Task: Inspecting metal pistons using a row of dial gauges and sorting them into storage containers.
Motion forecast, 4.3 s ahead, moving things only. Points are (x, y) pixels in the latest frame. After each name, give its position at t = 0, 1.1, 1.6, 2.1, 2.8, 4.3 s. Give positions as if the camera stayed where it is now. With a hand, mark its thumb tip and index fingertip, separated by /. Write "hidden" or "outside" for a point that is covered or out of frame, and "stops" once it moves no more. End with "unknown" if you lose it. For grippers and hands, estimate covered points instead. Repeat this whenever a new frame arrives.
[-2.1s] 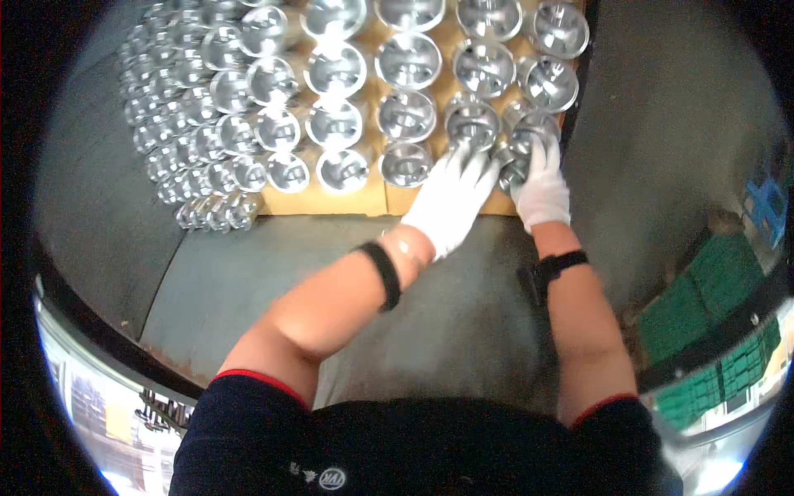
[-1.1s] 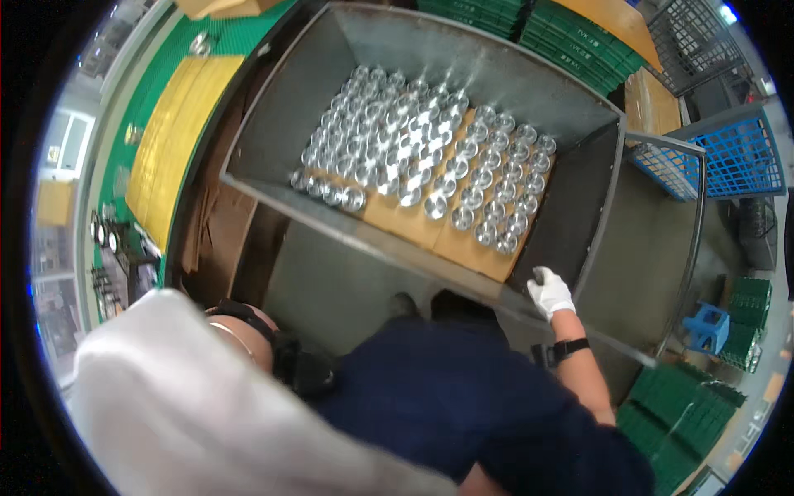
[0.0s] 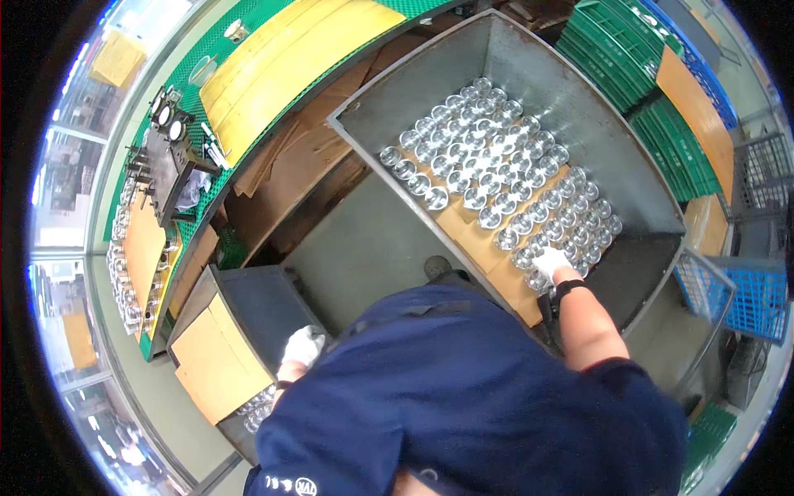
bunch of four metal pistons: hidden hidden hidden hidden (254, 390) (296, 388)
bunch of four metal pistons: hidden hidden hidden hidden (235, 399) (278, 399)
left hand: (323, 338)/(319, 334) (119, 372)/(137, 384) (74, 327)/(95, 344) (97, 422)/(101, 413) (263, 351)/(268, 352) (290, 398)/(284, 382)
right hand: (532, 257)/(535, 257) (494, 222)/(502, 220) (469, 247)/(479, 236) (382, 189)/(392, 176) (329, 181)/(330, 176) (308, 386)/(306, 388)

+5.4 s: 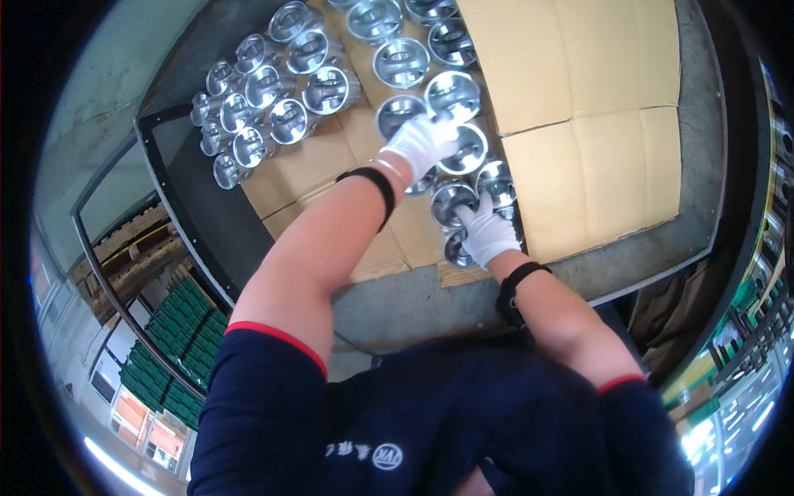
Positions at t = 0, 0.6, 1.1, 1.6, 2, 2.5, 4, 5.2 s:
bunch of four metal pistons: (475, 217) (520, 292) hidden hidden hidden hidden hidden hidden
bunch of four metal pistons: (432, 130) (349, 266) (480, 294) hidden hidden hidden hidden hidden
bunch of four metal pistons: hidden hidden hidden hidden hidden hidden (422, 35) (440, 56)
left hand: (437, 150)/(455, 143) (365, 276)/(361, 236) (482, 305)/(467, 238) unknown
right hand: (473, 231)/(462, 214) (517, 328)/(535, 240) unknown

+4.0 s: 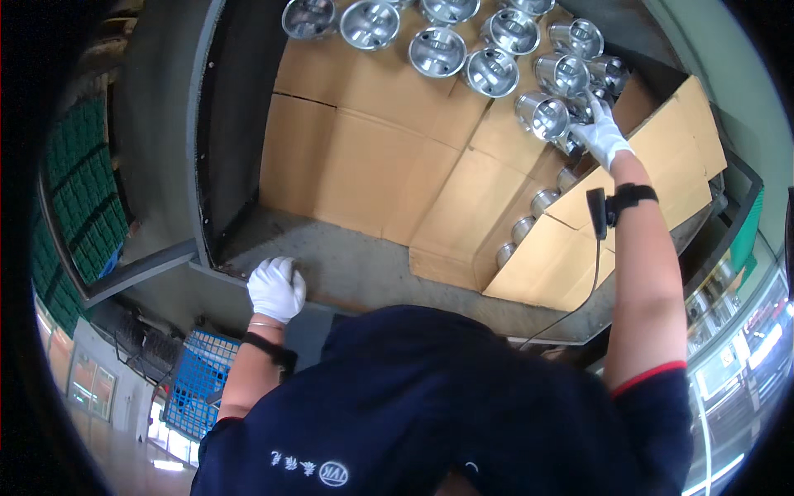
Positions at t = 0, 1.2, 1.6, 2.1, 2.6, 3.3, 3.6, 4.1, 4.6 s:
bunch of four metal pistons: (564, 105) (559, 122) (527, 148) (525, 150) (521, 161) (601, 310) (630, 388) (636, 400) (633, 393)
bunch of four metal pistons: (473, 41) (470, 38) (464, 43) (459, 46) (443, 65) (365, 198) (406, 239) (624, 350) (668, 331)
left hand: (294, 273)/(291, 264) (496, 71)/(480, 16) (493, 79)/(492, 32) (481, 68)/(492, 45) (449, 88)/(465, 64) (380, 223)/(381, 180) (412, 276)/(414, 211) (616, 378)/(639, 359) (662, 367)/(669, 357)
right hand: (567, 125)/(584, 89) (535, 135)/(547, 108) (506, 166)/(500, 145) (508, 176)/(497, 146) (495, 183)/(495, 150) (561, 323)/(593, 283) (602, 388)/(628, 363) (621, 395)/(634, 381) (617, 392)/(628, 379)

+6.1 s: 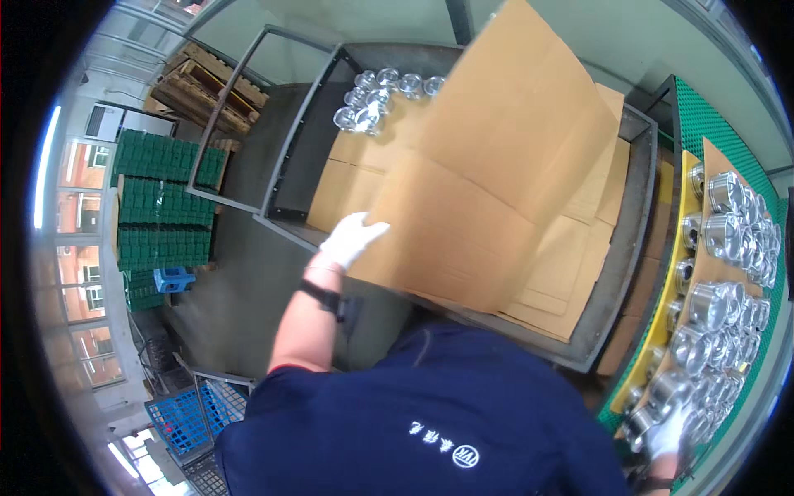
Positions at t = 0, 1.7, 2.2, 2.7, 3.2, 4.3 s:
large creased cardboard sheet: (486, 180) (380, 163) (386, 168) (381, 163) (379, 166) (231, 82)
left hand: (390, 232)/(363, 218) (308, 205)/(303, 195) (312, 228)/(313, 225) (344, 241)/(352, 233) (367, 234)/(370, 242) (142, 165)/(153, 162)
right hand: (649, 424)/(677, 398) (553, 465)/(578, 446) (551, 459)/(574, 440) (528, 455)/(547, 442) (511, 435)/(532, 417) (502, 432)/(513, 426)

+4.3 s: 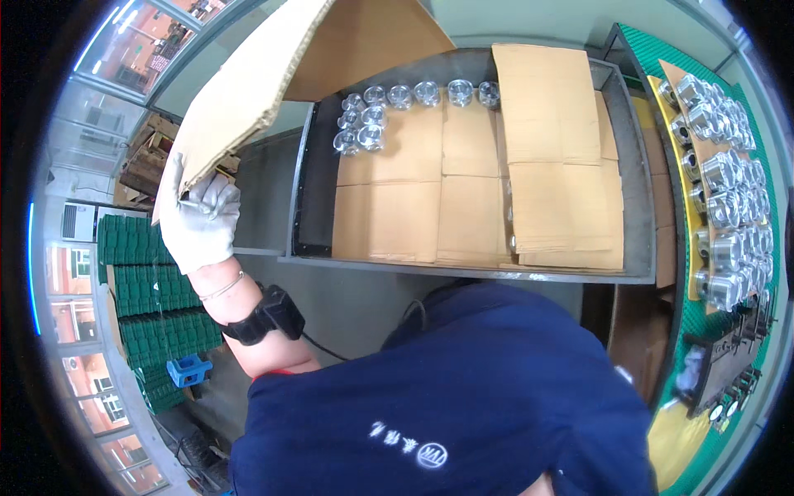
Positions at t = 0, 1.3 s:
large creased cardboard sheet: (279, 68) (508, 71)
left hand: (174, 158)/(191, 153) (321, 142)/(332, 96)
right hand: (602, 379)/(608, 371) (610, 347)/(614, 338)

